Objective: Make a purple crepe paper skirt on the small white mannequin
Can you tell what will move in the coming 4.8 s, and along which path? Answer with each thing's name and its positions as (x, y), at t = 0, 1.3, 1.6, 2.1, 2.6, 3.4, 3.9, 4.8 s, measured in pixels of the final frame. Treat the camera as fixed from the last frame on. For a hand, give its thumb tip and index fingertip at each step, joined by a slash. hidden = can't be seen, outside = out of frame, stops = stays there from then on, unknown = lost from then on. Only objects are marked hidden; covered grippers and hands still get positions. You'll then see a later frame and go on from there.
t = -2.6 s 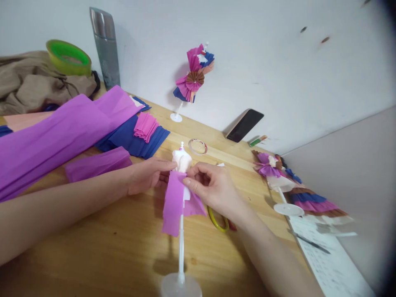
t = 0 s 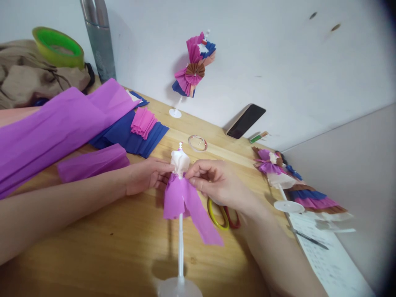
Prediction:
small white mannequin: (181, 210) (184, 208) (179, 205) (176, 203) (176, 205) (175, 204) stops
purple crepe paper skirt: (186, 200) (201, 183) (195, 183) (186, 182) (185, 183) (186, 182) (183, 183) (172, 188)
left hand: (180, 171)/(177, 179) (182, 211)/(196, 200) (158, 205)/(182, 192) (160, 195)/(160, 200) (160, 192)/(160, 197) (160, 195)/(162, 201) (160, 183)/(154, 182) (152, 187)/(154, 183)
right hand: (183, 188)/(185, 188) (206, 168)/(203, 166) (199, 169)/(197, 167) (190, 168)/(189, 165) (188, 168)/(186, 166) (192, 165)/(188, 164) (173, 163)/(177, 161) (167, 172)/(164, 175)

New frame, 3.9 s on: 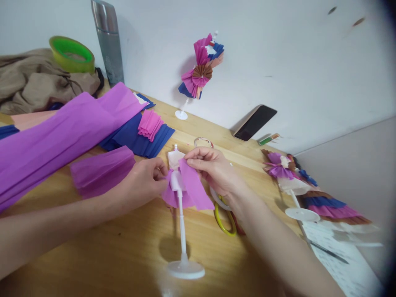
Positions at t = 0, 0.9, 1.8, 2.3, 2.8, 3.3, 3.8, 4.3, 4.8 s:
small white mannequin: (181, 206) (179, 207) (183, 207) (183, 208) (177, 203) (172, 212) (174, 216) (173, 212) (175, 211)
purple crepe paper skirt: (190, 186) (178, 191) (180, 193) (184, 191) (187, 192) (181, 201) (181, 205) stops
left hand: (167, 186)/(161, 185) (158, 190)/(160, 186) (164, 174)/(163, 179) (174, 171)/(176, 181) (186, 164)/(172, 171) (178, 173)/(179, 181) (184, 181)/(183, 185) (182, 179)/(182, 184) (185, 180)/(186, 183)
right hand: (180, 166)/(183, 164) (174, 174)/(170, 177) (179, 176)/(170, 177) (182, 175)/(178, 173) (187, 175)/(180, 171) (183, 180)/(174, 180) (181, 182)/(178, 180) (183, 179)/(183, 175) (182, 183)/(183, 175)

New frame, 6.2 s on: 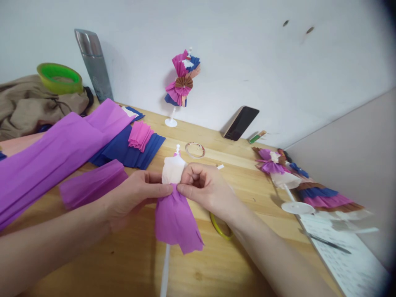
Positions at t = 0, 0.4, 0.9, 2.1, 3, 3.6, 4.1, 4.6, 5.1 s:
small white mannequin: (170, 223) (175, 219) (179, 180) (173, 151) (201, 155) (206, 156) (211, 158) stops
purple crepe paper skirt: (177, 218) (180, 217) (181, 172) (175, 149) (205, 155) (206, 156) (211, 160) stops
left hand: (176, 194)/(180, 191) (175, 190)/(178, 189) (167, 152)/(170, 152) (173, 126)/(170, 125) (212, 135)/(209, 131) (213, 159)/(204, 140) (220, 153)/(205, 143) (215, 147)/(203, 141) (211, 148)/(201, 140)
right hand: (173, 192)/(183, 193) (175, 179)/(187, 189) (195, 167)/(190, 160) (191, 160)/(188, 153) (201, 151)/(199, 136) (213, 144)/(207, 136) (222, 142)/(208, 140) (214, 144)/(205, 140) (215, 143)/(206, 143)

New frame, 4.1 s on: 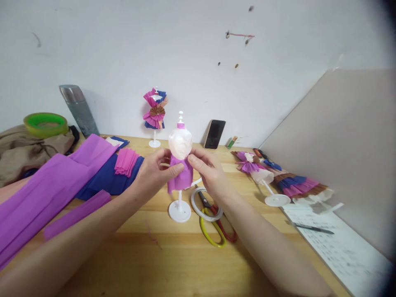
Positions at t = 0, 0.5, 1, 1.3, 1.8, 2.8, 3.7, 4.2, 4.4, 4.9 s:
small white mannequin: (180, 173) (179, 172) (180, 171) (175, 171) (157, 175) (156, 194) (173, 213) (163, 216) (164, 220) (174, 222)
purple crepe paper skirt: (180, 175) (179, 174) (180, 173) (175, 171) (160, 170) (158, 184) (174, 204) (165, 203) (166, 208) (175, 211)
left hand: (184, 168)/(176, 161) (179, 165)/(174, 160) (178, 165)/(173, 159) (183, 167)/(174, 156) (150, 154)/(159, 153) (145, 155)/(165, 173) (167, 176)/(181, 179) (159, 173)/(176, 192) (162, 176)/(177, 197) (159, 172)/(182, 184)
right hand: (182, 160)/(175, 160) (179, 162)/(175, 159) (180, 161)/(175, 161) (174, 164)/(170, 160) (177, 168)/(173, 167) (169, 184)/(173, 190) (169, 183)/(181, 190) (172, 175)/(181, 183) (170, 171)/(173, 186) (171, 169)/(178, 182)

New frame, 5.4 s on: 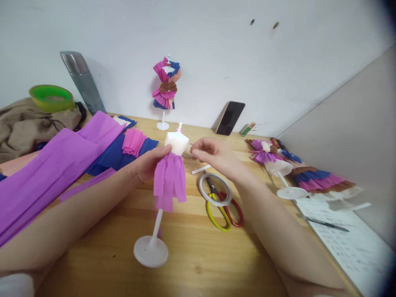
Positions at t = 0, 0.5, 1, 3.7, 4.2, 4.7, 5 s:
small white mannequin: (165, 191) (165, 184) hidden (169, 196) stops
purple crepe paper skirt: (170, 178) (170, 169) hidden (174, 176) stops
scissors with yellow and red handles: (220, 205) (220, 205) (220, 205) hidden (218, 194) (213, 194) (212, 195)
thin white tape roll: (215, 189) (214, 193) (225, 192) (215, 179) stops
left hand: (170, 148)/(176, 163) (168, 139)/(169, 153) unknown
right hand: (187, 156)/(190, 159) (210, 208)/(210, 208) (236, 195)/(234, 197) unknown

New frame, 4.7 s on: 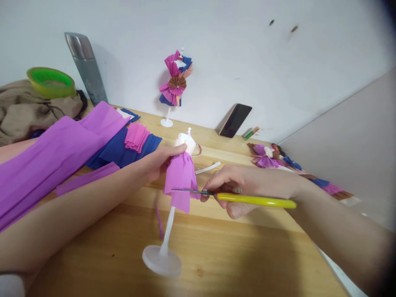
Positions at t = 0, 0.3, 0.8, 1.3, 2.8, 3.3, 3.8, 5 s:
small white mannequin: (174, 198) (175, 198) (175, 198) (175, 200) (174, 200) (174, 199) hidden (172, 167)
purple crepe paper skirt: (181, 178) (181, 178) (181, 178) (181, 180) (182, 181) (181, 180) hidden (176, 163)
scissors with yellow and red handles: (231, 197) (232, 199) (230, 199) (229, 200) (230, 201) (233, 214) (203, 223) (209, 232)
left hand: (185, 147)/(187, 158) (185, 148)/(185, 160) (185, 148)/(185, 161) (185, 152)/(186, 163) (189, 154)/(187, 168) (190, 154)/(185, 165) unknown
right hand: (222, 231)/(207, 218) (223, 236)/(208, 221) (221, 235)/(223, 222) (225, 236)/(225, 222) (216, 228)/(212, 224) (228, 247)/(231, 233) (203, 228)/(187, 218) (178, 182)/(183, 188)

